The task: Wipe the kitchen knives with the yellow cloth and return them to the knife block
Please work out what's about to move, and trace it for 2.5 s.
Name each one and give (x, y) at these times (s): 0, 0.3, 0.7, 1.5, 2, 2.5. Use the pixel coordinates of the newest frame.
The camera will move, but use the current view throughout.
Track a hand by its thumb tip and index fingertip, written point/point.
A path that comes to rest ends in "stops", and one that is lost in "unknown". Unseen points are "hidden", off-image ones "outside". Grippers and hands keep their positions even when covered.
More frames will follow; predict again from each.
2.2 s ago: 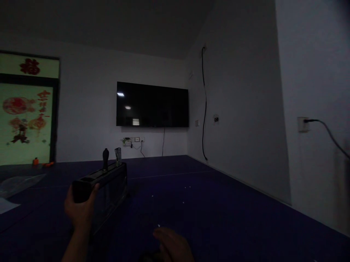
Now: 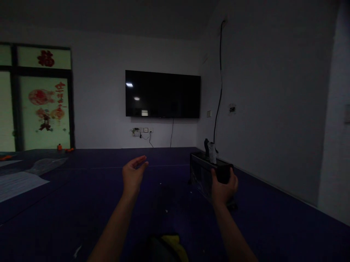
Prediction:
left hand: (147, 162)/(145, 157) (146, 162)/(144, 157) (151, 157)/(154, 171) (159, 216)/(161, 228) (162, 219)/(164, 221) (160, 223)/(163, 222)
right hand: (213, 170)/(231, 168) (215, 170)/(235, 169) (201, 166)/(211, 161) (162, 213)/(163, 223) (164, 211)/(163, 223) (160, 212)/(162, 224)

